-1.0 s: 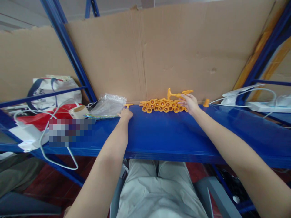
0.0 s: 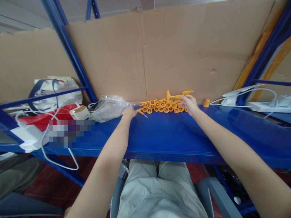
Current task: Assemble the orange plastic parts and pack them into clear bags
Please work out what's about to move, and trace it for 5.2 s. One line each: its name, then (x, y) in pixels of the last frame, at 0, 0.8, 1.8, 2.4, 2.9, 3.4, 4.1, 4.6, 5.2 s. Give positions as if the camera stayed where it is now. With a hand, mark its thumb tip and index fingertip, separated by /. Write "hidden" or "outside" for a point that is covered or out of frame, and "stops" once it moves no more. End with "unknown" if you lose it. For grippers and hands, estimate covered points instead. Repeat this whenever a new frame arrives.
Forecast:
orange plastic corkscrew: (177, 97) (166, 93) (156, 100) stops
orange T-handle with metal screw: (141, 112) (144, 116) (146, 115) (146, 114) (146, 114) (146, 115) (149, 116) stops
right hand: (179, 96)/(182, 97) (166, 96)/(169, 93) (163, 98)/(164, 90) (209, 97)/(215, 91) (202, 106)/(207, 103) (198, 105)/(201, 103) (198, 104)/(201, 101) unknown

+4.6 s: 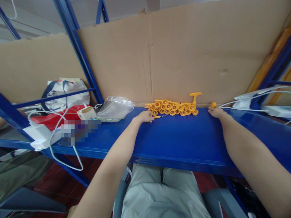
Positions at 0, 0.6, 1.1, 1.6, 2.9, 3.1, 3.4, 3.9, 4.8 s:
orange T-handle with metal screw: (156, 117) (156, 117) (158, 112) (159, 113) (163, 113) stops
orange plastic corkscrew sleeve: (214, 107) (215, 108) (192, 98) (177, 113) (175, 113) (175, 111) (174, 113) (173, 112) (174, 110)
left hand: (153, 119)/(151, 118) (153, 119)/(152, 118) (155, 115)/(155, 112) (155, 116)/(156, 114) (159, 116)/(161, 112) (160, 115)/(160, 111) (162, 115)/(160, 111) (162, 114)/(160, 110) (164, 114)/(161, 107)

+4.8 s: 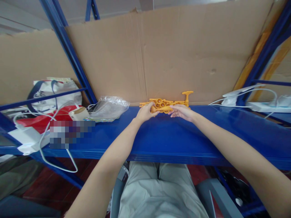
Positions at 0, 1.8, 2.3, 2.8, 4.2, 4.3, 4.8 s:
orange plastic corkscrew: (156, 101) (169, 101) (172, 100) stops
pile of orange corkscrews: (165, 104) (179, 106) (181, 105) stops
orange plastic corkscrew: hidden hidden hidden hidden (197, 103) (198, 102) (194, 96)
right hand: (168, 106)/(169, 109) (189, 104)/(190, 104) (194, 105)/(193, 104) (192, 106)/(194, 103) (197, 105)/(197, 102) (199, 103)/(199, 101) (198, 96)/(199, 93)

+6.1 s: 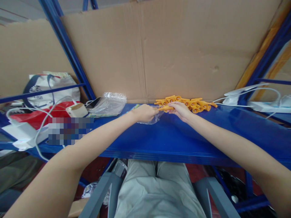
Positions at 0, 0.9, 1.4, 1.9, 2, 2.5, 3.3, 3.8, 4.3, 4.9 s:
clear plastic bag: (145, 116) (151, 119) (152, 112) (149, 114) (149, 114) (147, 114) (149, 116) stops
orange plastic corkscrew: (163, 108) (154, 108) (149, 108) (143, 114) (142, 115) (138, 119) stops
orange plastic corkscrew: hidden hidden hidden hidden hidden hidden (171, 100) (175, 92) (185, 90) (199, 88)
left hand: (155, 115)/(157, 114) (161, 114)/(162, 113) (142, 96)/(145, 90) unknown

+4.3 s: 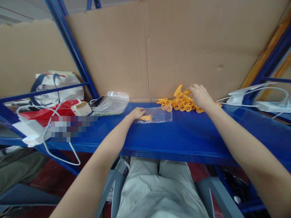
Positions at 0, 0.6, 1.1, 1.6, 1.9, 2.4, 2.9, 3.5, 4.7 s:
orange plastic corkscrew: (188, 89) (203, 87) (184, 104) (162, 112) (162, 110) (152, 111) (148, 108) (148, 110) (147, 111)
left hand: (145, 110)/(144, 109) (144, 110)/(144, 109) (145, 110)/(145, 110) (145, 104)/(144, 104) (144, 103)/(144, 103) (143, 101)/(145, 101) unknown

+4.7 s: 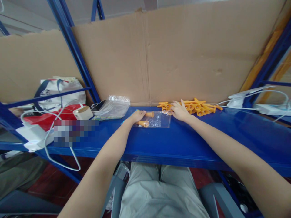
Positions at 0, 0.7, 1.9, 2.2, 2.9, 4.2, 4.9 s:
orange plastic corkscrew: (174, 106) (175, 100) (168, 117) (170, 117) (163, 114) (152, 113) (151, 114)
left hand: (145, 111)/(146, 113) (147, 111)/(145, 114) (145, 111)/(145, 113) (145, 111)/(146, 113) (147, 110)/(147, 112) (142, 105)/(144, 106) (143, 110)/(145, 109)
right hand: (172, 111)/(168, 111) (176, 98)/(175, 100) (168, 111)/(166, 115) (175, 117)/(173, 118) (167, 116)/(167, 116) (159, 113)/(161, 111) (155, 116)/(156, 115)

